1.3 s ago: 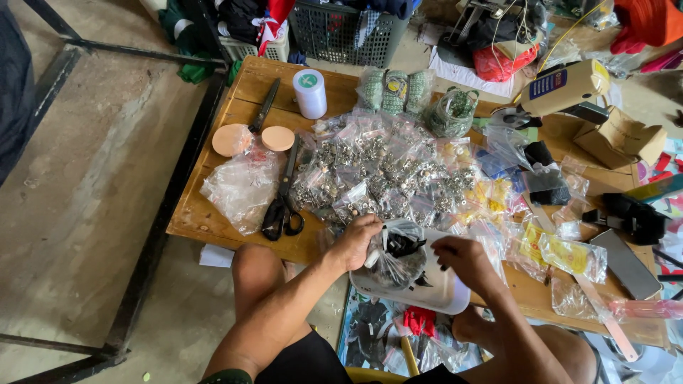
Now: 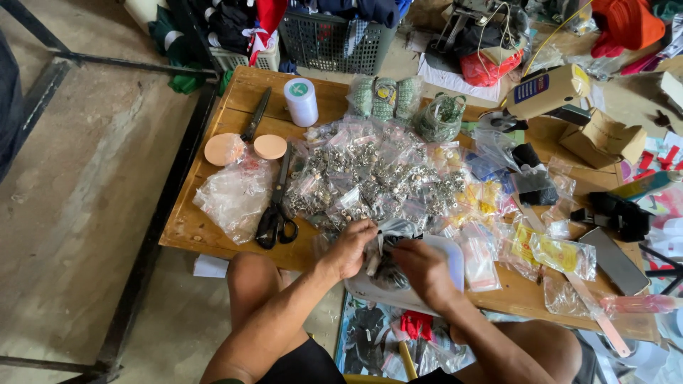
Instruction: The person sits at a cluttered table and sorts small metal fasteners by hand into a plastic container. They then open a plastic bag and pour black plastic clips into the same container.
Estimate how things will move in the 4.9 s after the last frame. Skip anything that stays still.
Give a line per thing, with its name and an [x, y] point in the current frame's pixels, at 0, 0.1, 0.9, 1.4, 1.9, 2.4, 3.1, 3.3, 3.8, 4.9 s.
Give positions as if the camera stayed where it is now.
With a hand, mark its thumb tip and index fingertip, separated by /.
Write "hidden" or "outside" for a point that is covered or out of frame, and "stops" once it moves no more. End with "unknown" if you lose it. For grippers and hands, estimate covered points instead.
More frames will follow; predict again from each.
clear bag of black plastic clips: [388, 256] [387, 253] [386, 258] [385, 258] [384, 255] [378, 241] [301, 222] [299, 221] [300, 225] [290, 229]
left hand: [380, 231]/[378, 236] [379, 232]/[377, 238] [380, 230]/[379, 236] [381, 232]/[381, 237] [379, 230]/[377, 236] [359, 211]/[361, 214] [297, 197]/[297, 203] [301, 199]/[297, 201] [306, 226]/[297, 193] [313, 233]/[311, 204]
right hand: [396, 261]/[391, 254] [385, 263]/[382, 253] [386, 256]/[387, 250] [386, 259]/[387, 248] [390, 252]/[385, 250] [414, 234]/[406, 228] [383, 256]/[381, 254] [381, 254]/[381, 253] [337, 227]/[336, 224] [329, 216]/[323, 209]

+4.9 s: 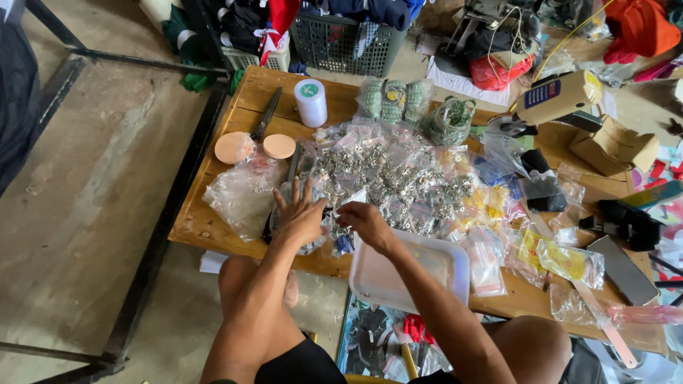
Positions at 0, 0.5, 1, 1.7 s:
open clear bag of green patterned cord: [449, 121] [449, 121] [449, 121] [465, 145]
left hand: [326, 231]/[325, 202] [390, 243]/[382, 242] [381, 250]/[377, 247] [398, 210]/[394, 200]
right hand: [343, 214]/[337, 207] [430, 178]/[428, 173] [444, 160]/[461, 133] [460, 182]/[461, 181]

